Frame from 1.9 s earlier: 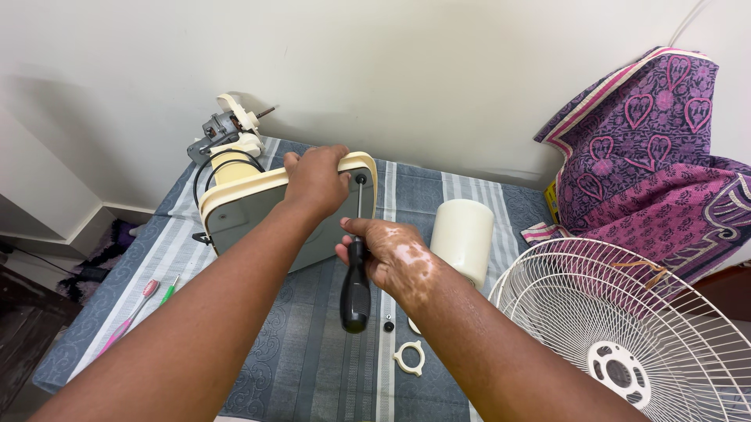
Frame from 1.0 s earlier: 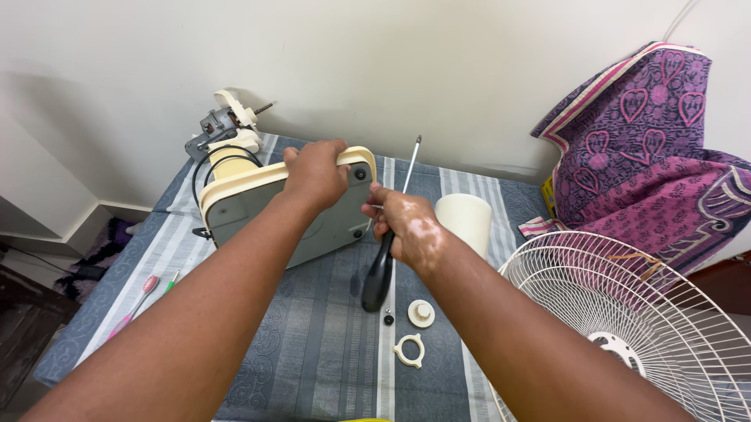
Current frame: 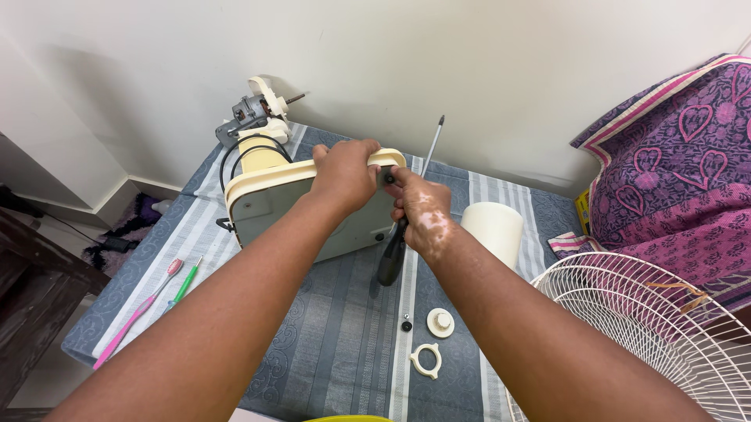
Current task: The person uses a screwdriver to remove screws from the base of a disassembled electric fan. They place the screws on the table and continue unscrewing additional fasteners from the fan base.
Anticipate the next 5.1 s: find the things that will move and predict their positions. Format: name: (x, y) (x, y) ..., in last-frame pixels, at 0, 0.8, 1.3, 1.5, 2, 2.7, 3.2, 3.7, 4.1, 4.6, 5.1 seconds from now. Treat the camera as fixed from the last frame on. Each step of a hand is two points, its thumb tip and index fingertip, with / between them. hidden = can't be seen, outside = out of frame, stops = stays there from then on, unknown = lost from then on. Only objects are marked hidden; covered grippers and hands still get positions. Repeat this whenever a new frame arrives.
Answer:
black-handled screwdriver: (401, 227) (411, 221) (417, 214) (417, 216) (415, 216) (422, 210) (417, 206) (420, 211) (414, 212) (418, 206) (429, 215)
small black rubber foot: (387, 177) (389, 179) (389, 177) (389, 179) (389, 178) (391, 179) (390, 180) (392, 180) (389, 179) (392, 181) (395, 190)
right hand: (392, 172)/(394, 180) (389, 181)/(391, 183) (389, 182)/(390, 186) (389, 186)/(390, 188) (390, 184)/(391, 185) (392, 184)/(393, 185) (391, 184)/(392, 182) (394, 184)/(394, 187) (390, 183)/(390, 187) (394, 188)/(393, 181) (397, 194)/(398, 195)

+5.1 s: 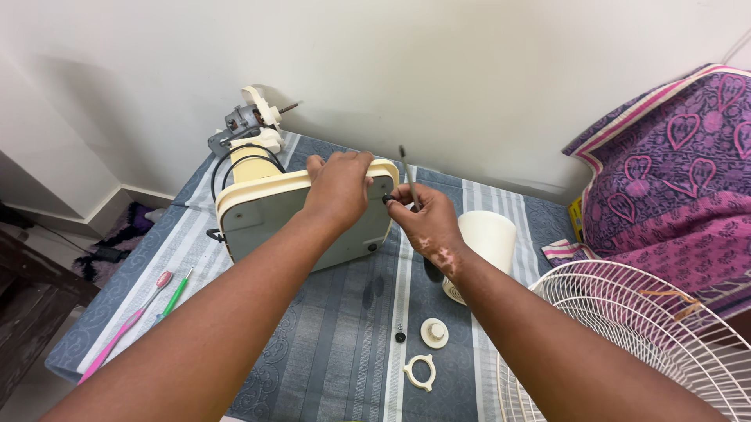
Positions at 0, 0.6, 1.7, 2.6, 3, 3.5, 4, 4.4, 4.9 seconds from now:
black-handled screwdriver: (421, 224) (439, 248) (443, 321) (441, 362) (447, 369) (450, 365) (446, 352) (422, 336) (385, 341)
small black rubber foot: (387, 199) (406, 212) (409, 286) (412, 325) (418, 333) (414, 333) hidden hidden hidden
left hand: (365, 179)/(370, 165) (376, 178)/(376, 150) (399, 283)/(406, 281) (407, 324)/(410, 316) (412, 337)/(416, 329) (410, 336)/(411, 328) (430, 301)/(422, 304) (420, 292)/(419, 299) (372, 289)/(377, 296)
right hand: (389, 204)/(390, 204) (405, 217)/(408, 219) (414, 293)/(412, 288) (413, 333)/(415, 330) (419, 340)/(422, 337) (421, 340)/(426, 335) (418, 316)/(418, 326) (400, 307)/(398, 315) (360, 326)/(363, 334)

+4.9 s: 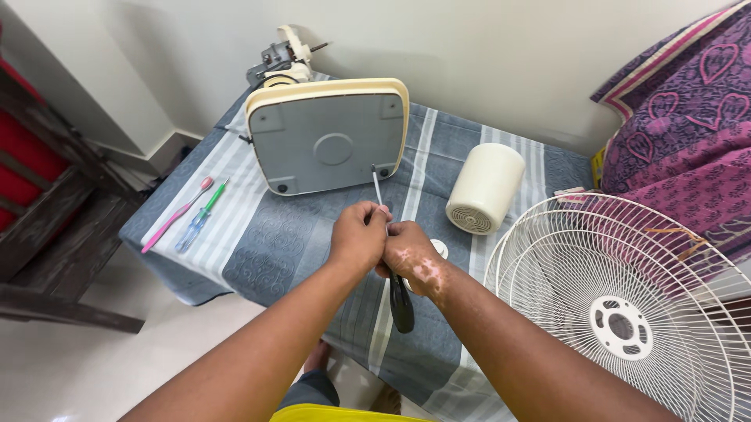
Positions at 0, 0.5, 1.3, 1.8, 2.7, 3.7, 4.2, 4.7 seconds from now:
black-handled screwdriver: (391, 258) (343, 276) (317, 269) (314, 260) (315, 266) (308, 267) (311, 263) (313, 263)
left hand: (382, 209)/(387, 218) (330, 228)/(336, 238) (311, 222)/(316, 225) (307, 211)/(311, 214) (308, 217)/(311, 223) stops
right hand: (370, 243)/(372, 250) (329, 269)/(330, 285) (314, 276)/(311, 284) (311, 267)/(307, 275) (310, 275)/(306, 283) (307, 274)/(307, 277) (300, 272)/(309, 280) (309, 266)/(307, 278)

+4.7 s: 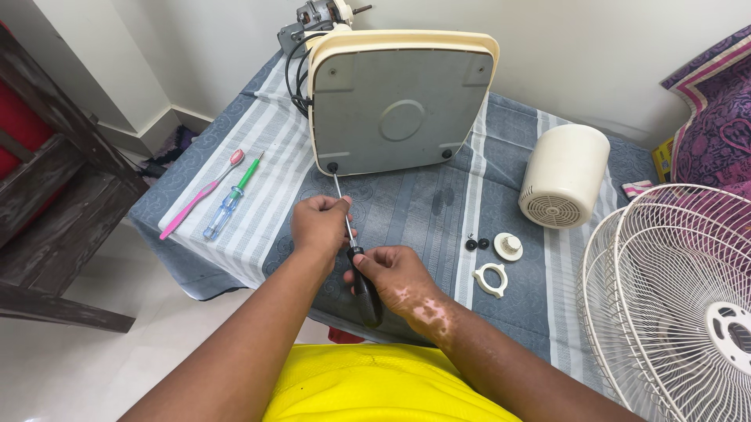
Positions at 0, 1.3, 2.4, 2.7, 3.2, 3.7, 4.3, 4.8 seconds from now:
left hand: (349, 200)/(347, 211) (359, 210)/(352, 229) (354, 210)/(348, 223) (353, 207)/(350, 219) (348, 208)/(352, 214) (352, 205)/(348, 216) (348, 203)/(347, 215) (346, 201)/(346, 210)
right hand: (354, 258)/(349, 273) (353, 262)/(358, 266) (345, 269)/(364, 266) (343, 260)/(360, 265) (346, 268)/(352, 265) (339, 261)/(359, 263) (343, 266)/(361, 259) (351, 250)/(353, 273)

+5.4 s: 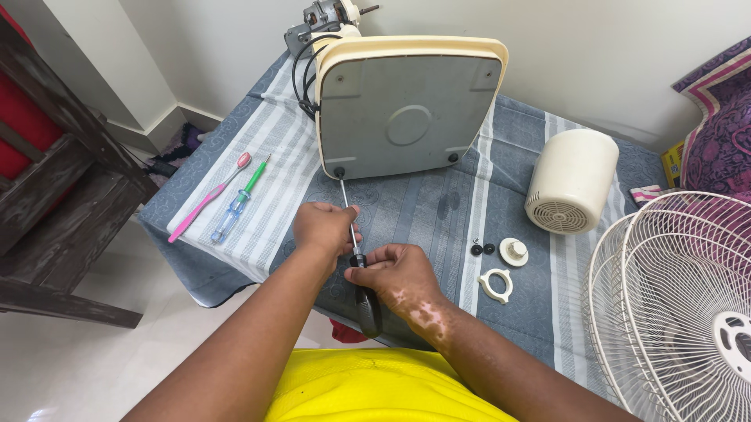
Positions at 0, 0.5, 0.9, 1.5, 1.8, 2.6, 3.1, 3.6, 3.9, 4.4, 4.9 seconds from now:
right hand: (349, 275)/(362, 267) (361, 260)/(355, 272) (354, 270)/(362, 265) (360, 261)/(354, 270) (354, 271)/(363, 268) (360, 268)/(357, 273) (351, 258)/(360, 275) (352, 272)/(363, 270) (346, 272)/(358, 277) (364, 266)/(357, 273) (355, 271)/(362, 275)

